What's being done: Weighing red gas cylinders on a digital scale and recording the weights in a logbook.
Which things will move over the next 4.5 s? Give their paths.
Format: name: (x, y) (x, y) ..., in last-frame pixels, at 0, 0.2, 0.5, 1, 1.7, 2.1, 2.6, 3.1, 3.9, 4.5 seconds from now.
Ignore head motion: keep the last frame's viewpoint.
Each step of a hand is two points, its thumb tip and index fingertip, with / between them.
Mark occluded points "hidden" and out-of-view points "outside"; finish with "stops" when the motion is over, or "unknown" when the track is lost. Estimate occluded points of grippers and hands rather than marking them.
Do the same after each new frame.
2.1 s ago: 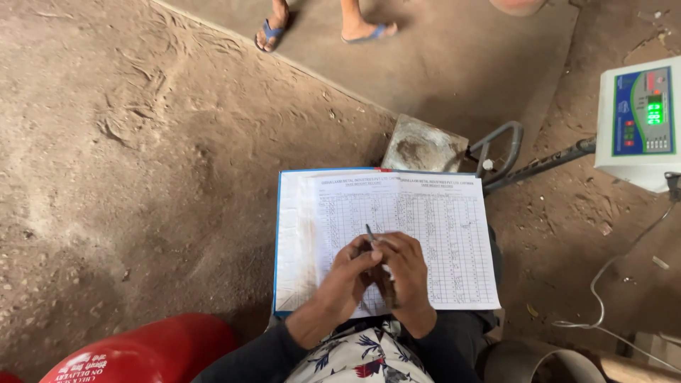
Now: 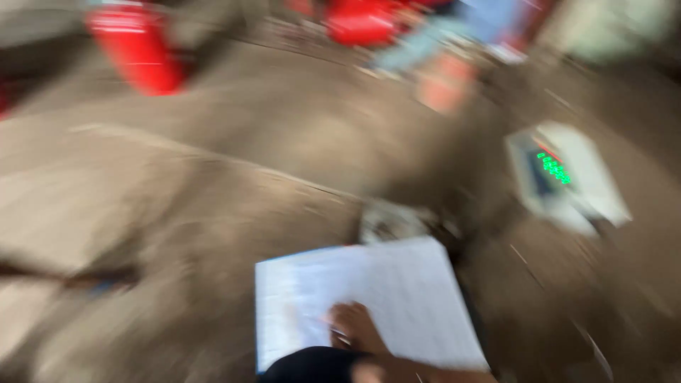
black and yellow pen: (340, 336) (441, 357) (413, 262) (388, 267) (387, 263) (386, 260) (418, 184) (465, 169) (430, 149) (356, 265)
right hand: (336, 328)/(331, 320) (328, 357)/(330, 352) (342, 363)/(343, 355) (351, 347)/(344, 345) (410, 313)/(406, 318) (420, 302)/(416, 305) (416, 305)/(417, 309) (418, 305)/(417, 311) (416, 307)/(416, 312) (414, 305)/(411, 298)

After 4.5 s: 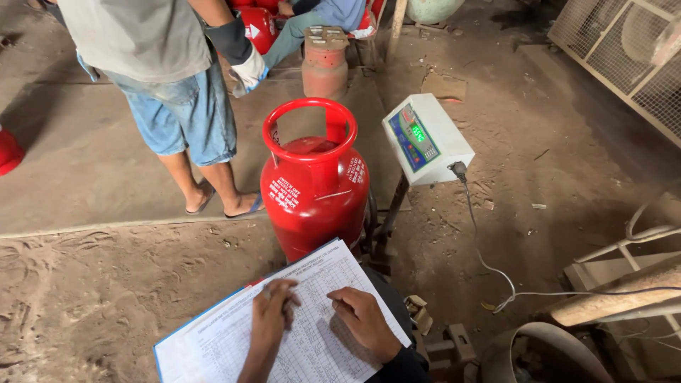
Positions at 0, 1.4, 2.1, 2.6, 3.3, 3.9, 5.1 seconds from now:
black and yellow pen: (266, 293) (292, 308) (301, 352) (338, 318) (341, 332) (341, 329) (263, 352)
small white chalk piece: (331, 299) (359, 179) hidden hidden hidden hidden (311, 330)
left hand: (283, 283)/(297, 284) (304, 298)/(310, 303) (292, 327)/(322, 316) (311, 355)/(303, 343) (314, 356)/(304, 344) (316, 355)/(305, 345) (264, 324)/(278, 317)
right hand: (333, 304)/(329, 298) (361, 182)/(362, 180) (303, 361)/(296, 348) (332, 313)/(323, 306) (321, 321)/(324, 326) (321, 320)/(326, 329) (315, 335)/(314, 331)

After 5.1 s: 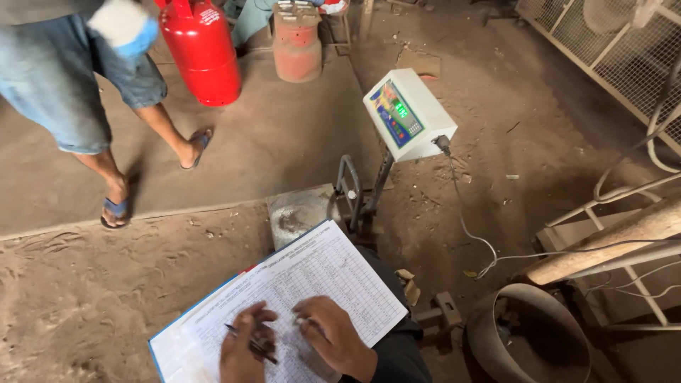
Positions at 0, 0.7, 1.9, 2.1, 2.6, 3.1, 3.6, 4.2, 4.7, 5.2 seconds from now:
black and yellow pen: (251, 344) (272, 288) (257, 264) (269, 274) (131, 238) outside hidden (270, 232) (284, 142) (277, 138)
small white chalk piece: (299, 319) hidden (278, 291) (288, 283) (296, 292) (304, 301) (316, 289) (298, 302) (294, 308) (286, 311)
left hand: (250, 316)/(265, 306) (272, 287)/(290, 281) (269, 257)/(280, 259) (280, 264)/(285, 271) (145, 227)/(150, 217) (19, 137)/outside unknown
right hand: (304, 324)/(303, 319) (411, 216)/(395, 197) (284, 311)/(274, 306) (296, 290)/(290, 285) (301, 296)/(300, 291) (311, 306)/(311, 302) (317, 290)/(316, 289) (296, 306)/(300, 303) (295, 312)/(294, 311) (288, 318)/(282, 311)

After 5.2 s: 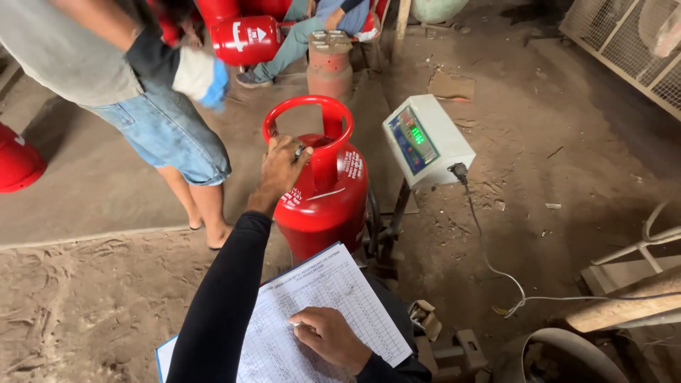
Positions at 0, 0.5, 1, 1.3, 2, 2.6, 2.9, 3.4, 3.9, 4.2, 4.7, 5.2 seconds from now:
black and yellow pen: (298, 153) (268, 280) (271, 313) (284, 316) (287, 307) (277, 359) (318, 372) outside outside outside outside (270, 357)
small white chalk piece: (293, 323) (306, 301) (356, 244) (352, 180) (360, 178) hidden hidden hidden hidden hidden hidden hidden
left hand: (311, 151)/(304, 148) (283, 271)/(296, 277) (284, 298)/(285, 301) (296, 302)/(296, 300) (297, 303)/(297, 299) (273, 340)/(304, 327) (250, 369)/(243, 351) outside/(233, 360) outside/(237, 357) outside/(237, 358) outside/(236, 359) (249, 344)/(256, 322)
right hand: (294, 331)/(290, 323) (311, 307)/(303, 299) (357, 251)/(356, 242) (347, 180)/(348, 178) (361, 180)/(360, 178) (285, 378)/(277, 364) (313, 372)/(324, 371) outside outside outside outside (260, 355)/(256, 341)

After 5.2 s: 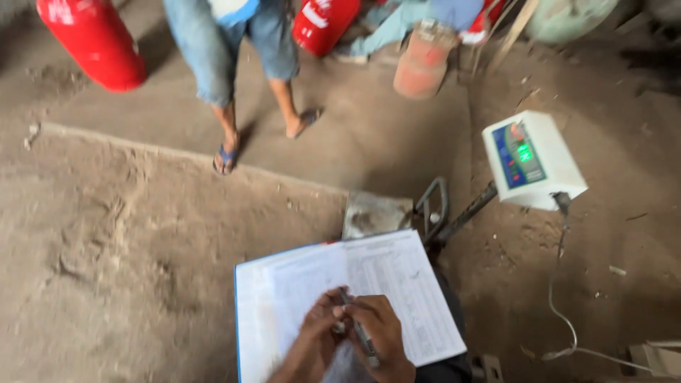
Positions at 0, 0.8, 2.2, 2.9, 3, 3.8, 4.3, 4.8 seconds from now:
black and yellow pen: (360, 328) (379, 291) (381, 295) (379, 295) (379, 294) (354, 258) (380, 180) (416, 158)
small white chalk piece: hidden (402, 265) (389, 264) (389, 262) (391, 261) (388, 264) (391, 264) (388, 269)
red gas cylinder: hidden hidden hidden hidden hidden (352, 171) (413, 205) (414, 201)
left hand: (339, 308)/(344, 290) (395, 287)/(397, 288) (394, 296)/(389, 292) (396, 296)/(392, 292) (395, 296)/(390, 292) (371, 249)/(371, 248) (392, 182)/(389, 169) (426, 159)/(417, 151)
right hand: (349, 323)/(349, 308) (398, 263)/(397, 262) (390, 264)/(388, 266) (389, 262)/(387, 263) (390, 262)/(388, 261) (387, 267)/(383, 266) stops

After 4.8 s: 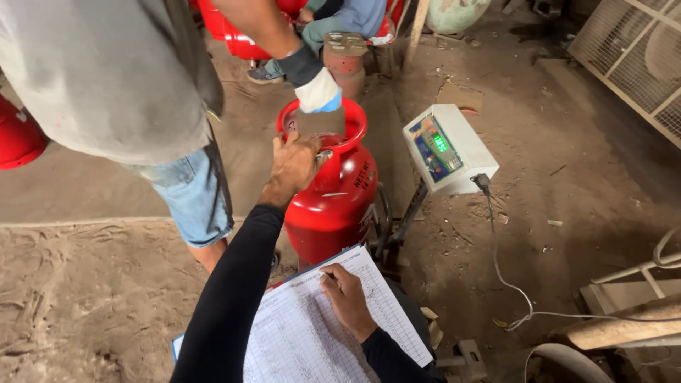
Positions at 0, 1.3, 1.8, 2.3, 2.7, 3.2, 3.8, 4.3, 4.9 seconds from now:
black and yellow pen: (320, 157) (295, 318) (304, 325) (307, 313) (315, 366) (316, 334) (320, 340) (322, 337) (322, 333)
small white chalk piece: (323, 276) (357, 231) (354, 168) (347, 205) hidden hidden hidden hidden hidden
red gas cylinder: (330, 200) (314, 194) (314, 194) (314, 194) (314, 194) (314, 194) hidden hidden hidden
left hand: (330, 156)/(320, 150) (307, 304)/(313, 310) (319, 310)/(322, 317) (320, 299)/(323, 306) (299, 334)/(329, 323) (298, 370)/(290, 350) (302, 366)/(289, 344) stops
right hand: (323, 275)/(318, 274) (358, 236)/(358, 224) (360, 169)/(358, 167) (347, 205)/(347, 204) (314, 374)/(305, 356) (305, 330)/(299, 321) (301, 330)/(302, 333) stops

